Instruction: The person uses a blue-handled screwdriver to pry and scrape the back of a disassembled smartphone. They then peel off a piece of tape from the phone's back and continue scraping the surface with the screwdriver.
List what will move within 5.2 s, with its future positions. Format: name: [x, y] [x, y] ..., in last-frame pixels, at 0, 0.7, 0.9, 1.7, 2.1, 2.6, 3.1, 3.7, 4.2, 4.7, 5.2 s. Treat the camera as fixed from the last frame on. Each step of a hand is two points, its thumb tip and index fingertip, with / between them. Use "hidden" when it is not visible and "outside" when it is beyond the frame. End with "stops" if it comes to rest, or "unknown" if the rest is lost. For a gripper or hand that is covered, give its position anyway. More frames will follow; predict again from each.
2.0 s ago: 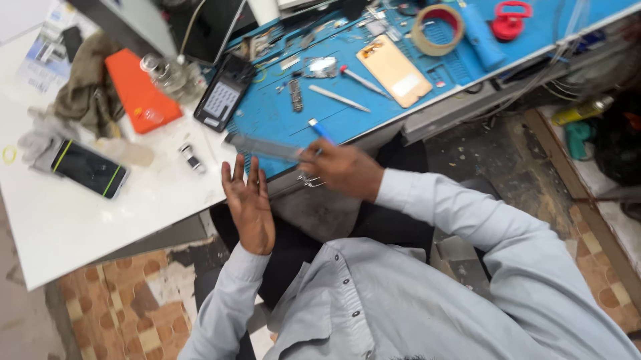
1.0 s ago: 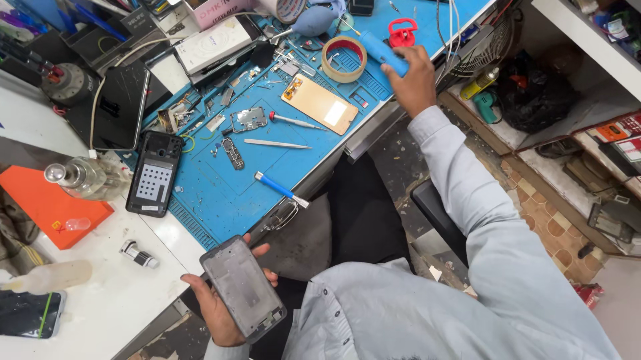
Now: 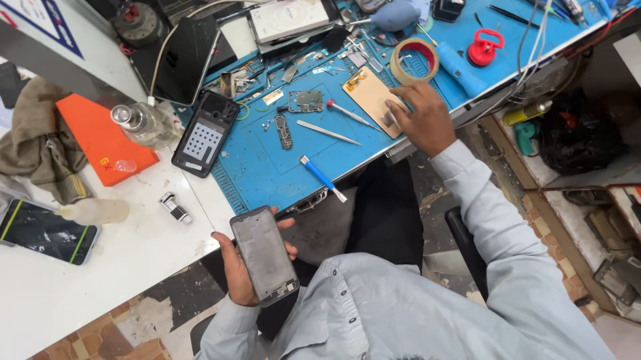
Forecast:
gray smartphone frame: [264, 256] [264, 250] [266, 250] [286, 287] outside outside outside outside outside outside outside
small metal razor blade: hidden hidden hidden hidden [326, 289] outside outside outside outside outside outside
left hand: [209, 235]/[271, 208] [210, 229]/[273, 202] [212, 229]/[275, 202] [231, 265]/[281, 229] [276, 356]/[314, 310] outside outside outside/[334, 352] outside/[339, 346] outside outside
right hand: [391, 102]/[395, 89] [361, 101]/[371, 74] [321, 94]/[319, 87] unknown

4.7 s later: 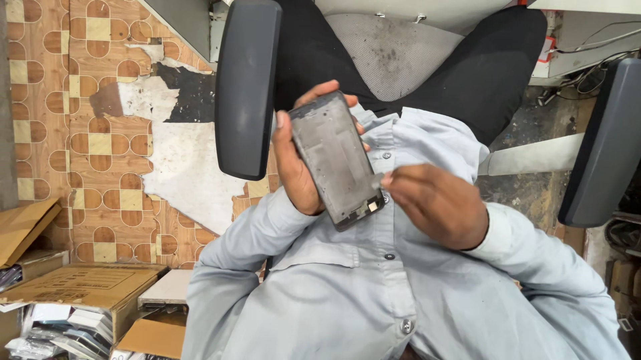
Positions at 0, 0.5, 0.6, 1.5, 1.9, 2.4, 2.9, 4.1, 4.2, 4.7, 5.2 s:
gray smartphone frame: [335, 160] [321, 184] [322, 192] [329, 168] [332, 170] [337, 176] [336, 178] [332, 179] [333, 178] [339, 176] [329, 171]
small metal razor blade: [378, 181] [367, 194] [368, 195] [367, 200] [364, 202] [359, 203] [363, 205] [364, 201] [363, 202] [367, 206] [371, 189]
left hand: [277, 112]/[333, 87] [249, 211]/[287, 128] [252, 230]/[285, 145] [262, 138]/[313, 96] [273, 135]/[327, 100] [283, 139]/[337, 108] [281, 141]/[334, 110] [273, 154]/[324, 111] [274, 147]/[327, 109] [281, 135]/[337, 104] [257, 158]/[305, 102]
right hand: [393, 184]/[391, 174] [382, 204]/[376, 196] [383, 203]/[377, 195] [388, 211]/[377, 198] [389, 218]/[372, 203] [384, 218]/[366, 202] [389, 222]/[371, 205] [385, 221]/[372, 203] [386, 220]/[372, 203] [389, 219]/[380, 205] [386, 200]/[379, 190]

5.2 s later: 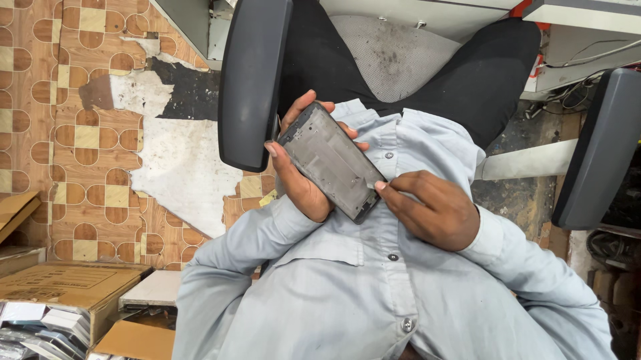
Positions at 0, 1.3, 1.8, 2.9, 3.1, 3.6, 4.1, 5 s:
gray smartphone frame: [333, 163] [337, 164] [339, 163] [339, 165] [340, 166] [346, 166] stops
small metal razor blade: [374, 184] [366, 177] [364, 173] [366, 176] [365, 176] [363, 167] [366, 180] [364, 162]
left hand: [262, 145]/[310, 94] [279, 146]/[324, 98] [283, 144]/[329, 100] [282, 144]/[330, 99] [286, 150]/[332, 100] [295, 152]/[339, 102] [295, 155]/[341, 108] [305, 156]/[347, 107]
right hand: [388, 196]/[382, 184] [375, 194]/[369, 177] [372, 189]/[367, 175] [376, 195]/[368, 176] [378, 192]/[366, 172] [374, 180]/[365, 167] [372, 190]/[369, 176] [371, 172]/[369, 158]

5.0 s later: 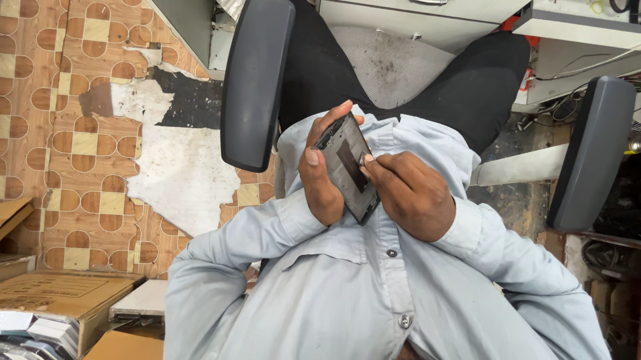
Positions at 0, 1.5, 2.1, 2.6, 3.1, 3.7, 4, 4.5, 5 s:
small metal razor blade: [363, 160] [358, 158] [357, 143] [357, 148] [354, 144] [354, 135] [351, 167] [351, 140] [349, 164]
left hand: [306, 152]/[346, 107] [307, 165]/[343, 113] [315, 166]/[347, 116] [313, 168]/[347, 119] [309, 166]/[343, 117] [308, 163]/[342, 116] [292, 163]/[329, 117] [303, 159]/[338, 117] [287, 155]/[327, 112]
right hand: [369, 171]/[367, 156] [365, 165]/[364, 152] [361, 153]/[363, 139] [362, 157]/[363, 143] [359, 152]/[362, 139] [357, 149]/[359, 134] [359, 176]/[359, 161] [356, 154]/[357, 135] [356, 176]/[356, 158]

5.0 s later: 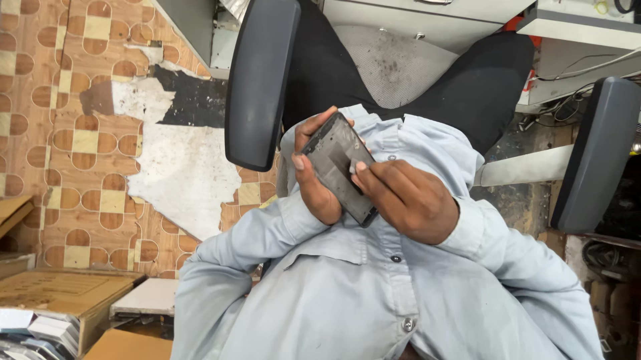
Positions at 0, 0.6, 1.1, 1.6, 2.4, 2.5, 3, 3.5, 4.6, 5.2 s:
gray smartphone frame: [343, 168] [342, 161] [339, 158] [338, 159] [342, 160] [342, 162] [343, 160] [344, 159] [344, 156] [356, 157]
small metal razor blade: [354, 167] [369, 187] [376, 180] [366, 171] [366, 161] [369, 173] [366, 172] [365, 160] [391, 156] [407, 137]
left hand: [292, 158]/[332, 114] [283, 137]/[327, 105] [276, 142]/[320, 98] [286, 146]/[322, 102] [294, 143]/[330, 102] [291, 146]/[329, 103] [293, 145]/[331, 102] [297, 147]/[336, 103] [281, 125]/[328, 94] [306, 106]/[369, 96]
right hand: [360, 179]/[360, 162] [381, 208]/[374, 183] [394, 202]/[381, 179] [374, 190]/[368, 175] [371, 179]/[370, 168] [373, 188]/[372, 175] [372, 188]/[369, 175] [369, 177]/[369, 167] [395, 160]/[396, 152] [414, 136]/[408, 134]

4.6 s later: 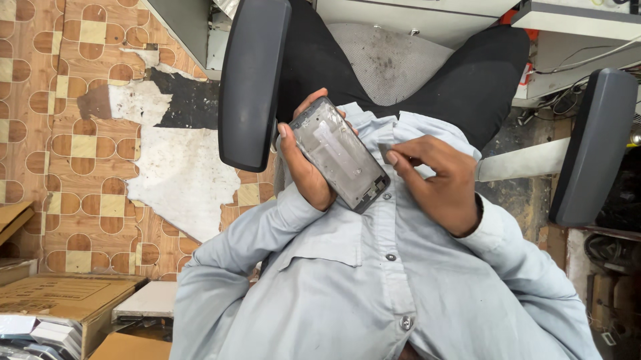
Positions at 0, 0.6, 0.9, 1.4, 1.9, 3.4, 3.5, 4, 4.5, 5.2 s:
gray smartphone frame: [339, 154] [351, 154] [360, 153] [360, 149] [360, 147] [354, 122] [344, 110] [395, 163] [378, 176] [382, 175]
small metal razor blade: [386, 153] [402, 133] [384, 162] [375, 157] [376, 155] hidden hidden [457, 101] [423, 177] [363, 204]
left hand: [275, 124]/[322, 92] [299, 104]/[362, 94] [315, 96]/[372, 90] [373, 168]/[366, 140] [308, 136]/[315, 133] [282, 63]/[358, 40] [256, 60]/[343, 31] [305, 71]/[414, 76] [356, 100]/[410, 110] [373, 100]/[424, 119]
right hand: [390, 156]/[391, 149] [408, 132]/[402, 131] [391, 164]/[384, 161] [386, 161]/[380, 158] [387, 161]/[380, 156] [433, 156]/[440, 148] [458, 156]/[462, 147] [464, 104]/[460, 100] [433, 177]/[436, 164] [388, 221]/[366, 206]

